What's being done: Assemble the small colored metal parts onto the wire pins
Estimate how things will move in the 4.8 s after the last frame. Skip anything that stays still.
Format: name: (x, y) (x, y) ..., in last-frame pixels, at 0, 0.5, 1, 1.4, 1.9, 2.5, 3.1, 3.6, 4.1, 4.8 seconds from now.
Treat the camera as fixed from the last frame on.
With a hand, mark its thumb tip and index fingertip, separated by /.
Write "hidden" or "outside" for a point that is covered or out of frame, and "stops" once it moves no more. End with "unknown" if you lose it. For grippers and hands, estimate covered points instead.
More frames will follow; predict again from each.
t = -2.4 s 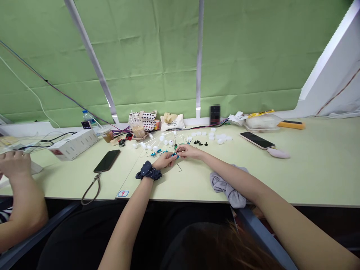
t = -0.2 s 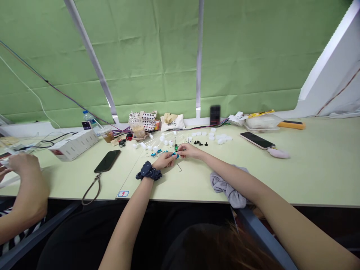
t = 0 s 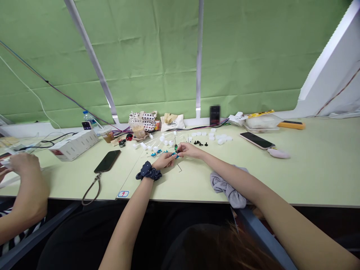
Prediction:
right hand: (178, 156)/(179, 151) (178, 158)/(181, 152) (178, 156)/(180, 151) (178, 157)/(179, 157) (181, 157)/(178, 156) (181, 157)/(178, 158) (180, 155)/(177, 158) (182, 157)/(180, 159) (183, 156)/(181, 157) (183, 155)/(181, 155)

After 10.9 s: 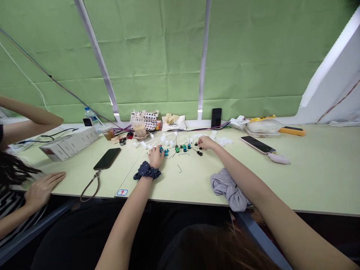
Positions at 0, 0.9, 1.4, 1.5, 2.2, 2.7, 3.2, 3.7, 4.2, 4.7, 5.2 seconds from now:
teal metal base with black knob and pin: (189, 146) (188, 145) (198, 135) (194, 133) (176, 152) (178, 152) stops
left hand: (163, 152)/(162, 146) (152, 144)/(157, 144) (152, 143)/(147, 139) (161, 147)/(153, 137) (173, 157)/(173, 155) (178, 156)/(177, 155) (177, 152)/(178, 158) stops
right hand: (198, 148)/(198, 146) (187, 147)/(188, 145) (200, 127)/(199, 130) (193, 126)/(193, 130) (176, 150)/(177, 150) (177, 147)/(178, 148) (178, 148)/(177, 151) (176, 150)/(176, 151) (178, 148)/(178, 150) (176, 152)/(176, 149) (178, 148)/(178, 152)

